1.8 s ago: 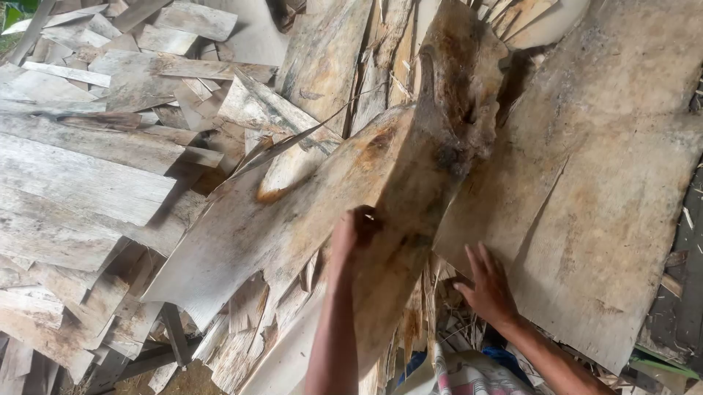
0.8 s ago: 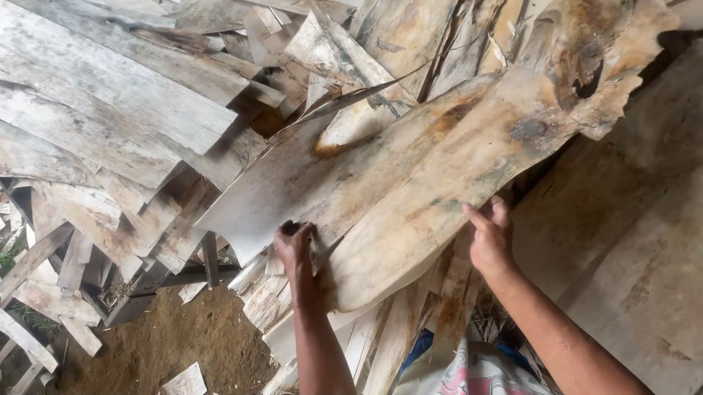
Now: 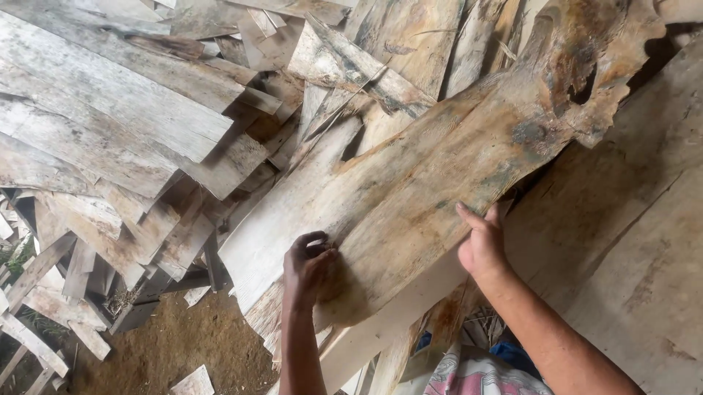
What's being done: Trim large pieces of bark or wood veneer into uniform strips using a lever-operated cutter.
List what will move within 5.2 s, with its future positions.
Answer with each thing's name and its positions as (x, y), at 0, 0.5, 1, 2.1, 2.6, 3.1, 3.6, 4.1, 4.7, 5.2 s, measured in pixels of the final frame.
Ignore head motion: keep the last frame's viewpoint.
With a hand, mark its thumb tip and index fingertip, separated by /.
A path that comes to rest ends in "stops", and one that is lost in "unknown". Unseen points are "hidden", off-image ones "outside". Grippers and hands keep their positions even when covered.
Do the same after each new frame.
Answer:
forked veneer sheet with knot hole: (431, 181) (456, 200) (368, 177) (419, 218) (453, 208) (504, 106) (504, 131) (507, 128) (507, 128) (459, 99)
pale torn veneer sheet with brown spots: (390, 313) (390, 313) (390, 313) (390, 313) (390, 313) (390, 313) (390, 313) (611, 184) (645, 200) (626, 207)
left hand: (333, 250)/(325, 234) (292, 245)/(253, 243) (222, 290)/(208, 287) unknown
right hand: (459, 206)/(493, 199) (518, 203)/(539, 174) (381, 201)/(404, 198) (516, 175)/(539, 192) (563, 166)/(588, 159) outside (578, 165)/(588, 170) (588, 160)/(597, 170) (636, 171)/(659, 200) (655, 194)/(656, 194)

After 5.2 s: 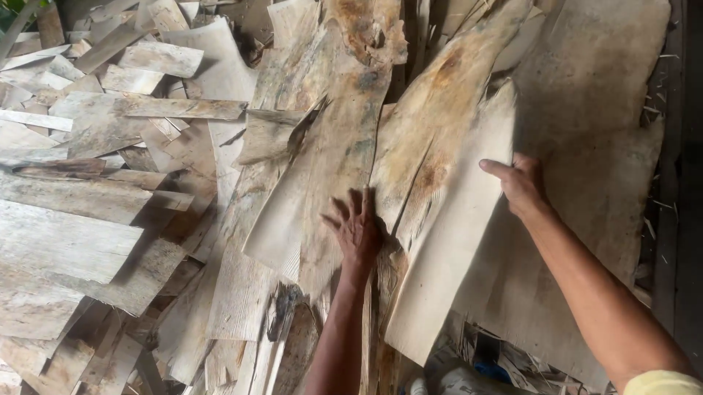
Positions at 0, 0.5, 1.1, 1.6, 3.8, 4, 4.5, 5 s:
forked veneer sheet with knot hole: (327, 154) (343, 163) (328, 161) stops
pale torn veneer sheet with brown spots: (445, 187) (429, 178) (504, 179) (636, 163) outside outside (591, 314) (672, 281)
left hand: (377, 219)/(365, 194) (360, 211)/(359, 181) (369, 209)/(371, 183) (376, 208)/(372, 189) outside/(605, 380) (665, 358)/(642, 328) (471, 102)/(446, 105) (620, 205)/(603, 182)
right hand: (486, 169)/(488, 168) (489, 147)/(474, 154) (528, 146)/(531, 133) (694, 152)/(701, 155) outside outside outside/(639, 367) outside

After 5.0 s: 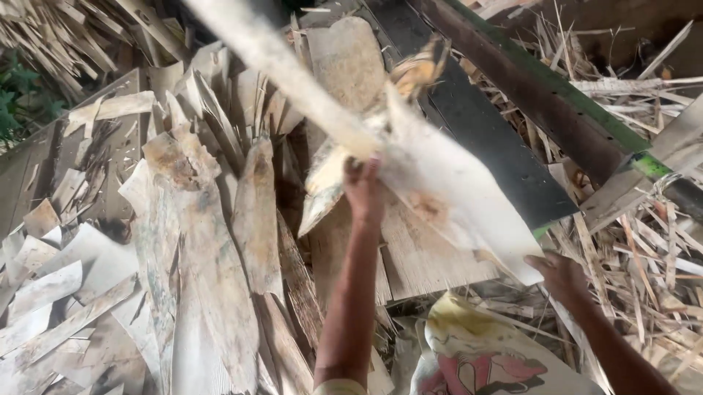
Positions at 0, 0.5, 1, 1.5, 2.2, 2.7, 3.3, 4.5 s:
pale torn veneer sheet with brown spots: (423, 181) (396, 130) (271, 137) (214, 223) (220, 217) stops
wide veneer sheet with a split: (379, 208) (379, 208) (379, 208) (378, 168) (460, 155) (482, 177) (491, 127) (458, 114)
green cutter lever with blade: (560, 104) (560, 104) (560, 104) (560, 104) (560, 104) (560, 104) (607, 60) (588, 68)
left hand: (377, 160)/(366, 152) (403, 179)/(382, 164) (261, 183)/(259, 183) (219, 275)/(221, 276) (398, 290)/(375, 292) (447, 306)/(438, 302) (428, 261)/(434, 247) (426, 213)/(425, 209)
right hand: (526, 256)/(540, 252) (440, 200)/(439, 205) (395, 218)/(403, 199) (467, 256)/(487, 244) (579, 247)/(573, 235) (638, 285)/(640, 279) outside/(670, 203) (681, 216)/(672, 200)

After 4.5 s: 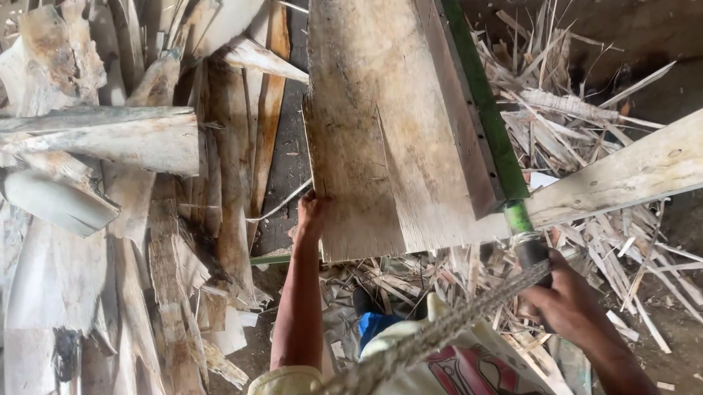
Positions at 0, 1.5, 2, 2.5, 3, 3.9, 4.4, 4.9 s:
wide veneer sheet with a split: (384, 110) (391, 119) (388, 125) (387, 116) (384, 110) (388, 105) (382, 96) (365, 107)
tapered veneer strip: hidden hidden hidden hidden hidden hidden (484, 105) (560, 63)
green cutter lever with blade: (483, 121) (492, 137) (479, 145) (493, 121) (472, 101) stops
left hand: (330, 199)/(331, 195) (333, 201)/(333, 194) (332, 201)/(331, 197) (373, 190)/(362, 170) (438, 186)/(412, 169) (441, 182)/(415, 166) (436, 187)/(411, 170) (412, 223)/(391, 204)
right hand: (515, 284)/(521, 265) (510, 277)/(517, 258) (494, 280)/(502, 258) (538, 269)/(516, 249) (502, 221)/(478, 220) (474, 229)/(480, 227) (513, 225)/(524, 218) (569, 117)/(589, 107)

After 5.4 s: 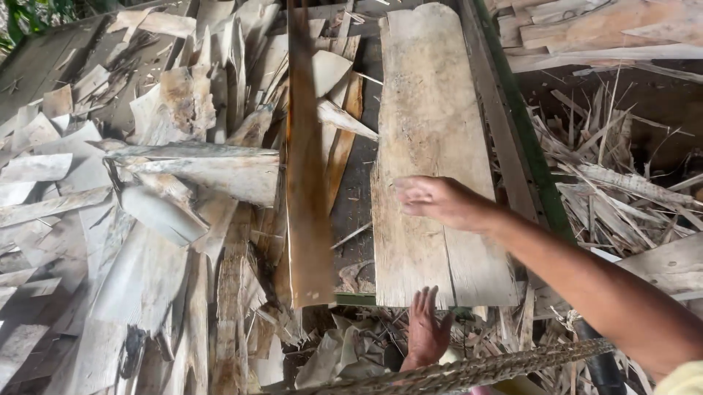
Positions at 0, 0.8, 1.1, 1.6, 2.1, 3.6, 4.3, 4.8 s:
wide veneer sheet with a split: (437, 159) (452, 177) (459, 191) (504, 195) (461, 192) (463, 185) (455, 178) (453, 151)
green cutter lever with blade: (522, 154) (522, 154) (522, 154) (522, 154) (522, 154) (561, 166) (527, 179) (540, 177)
left hand: (448, 307)/(430, 285) (375, 311)/(376, 309) (366, 363)/(366, 358) (439, 336)/(454, 335) (415, 328)/(436, 321) (417, 344)/(412, 317) (417, 330)/(411, 305) (413, 259)/(409, 245)
right hand: (408, 203)/(402, 181) (533, 335)/(522, 318) (497, 332)/(503, 315) (500, 325)/(502, 300) (496, 384)/(504, 372) (607, 360)/(601, 339) (546, 352)/(555, 330) (568, 357)/(577, 333)

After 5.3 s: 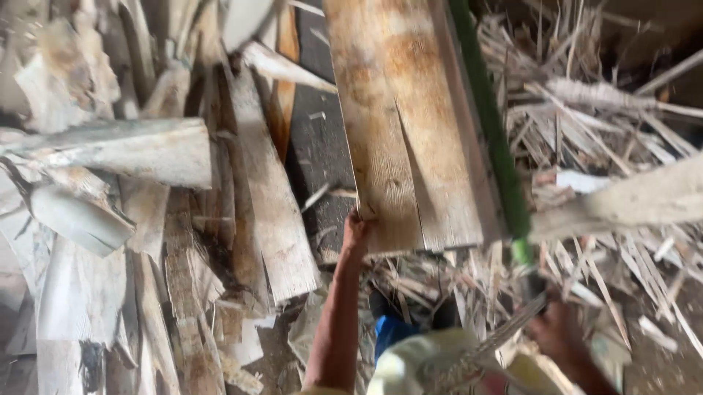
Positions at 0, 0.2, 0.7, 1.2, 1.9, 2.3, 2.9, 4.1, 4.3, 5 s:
wide veneer sheet with a split: (404, 104) (400, 106) (393, 124) (387, 141) (370, 156) (204, 241) outside outside outside hidden
tapered veneer strip: (272, 197) (272, 197) (272, 197) (272, 197) (272, 197) (272, 197) (272, 197) (324, 238) (367, 234) (467, 174)
green cutter lever with blade: (494, 137) (477, 142) (506, 140) (508, 130) (508, 130) (508, 130) (508, 130) (508, 130) (508, 130) (538, 147)
left hand: (371, 214)/(369, 201) (373, 224)/(374, 210) (355, 246)/(355, 234) (367, 283)/(364, 271) (337, 292)/(339, 261) outside/(219, 374) outside (313, 323)/(311, 299) (364, 332)/(362, 300) (461, 264)/(443, 229)
right hand: (515, 299)/(530, 284) (503, 301)/(512, 279) (524, 311)/(536, 289) (468, 310)/(466, 299) (440, 323)/(438, 303) (378, 299)/(368, 289) outside (364, 338)/(372, 307) (425, 348)/(419, 331) (604, 354)/(584, 321)

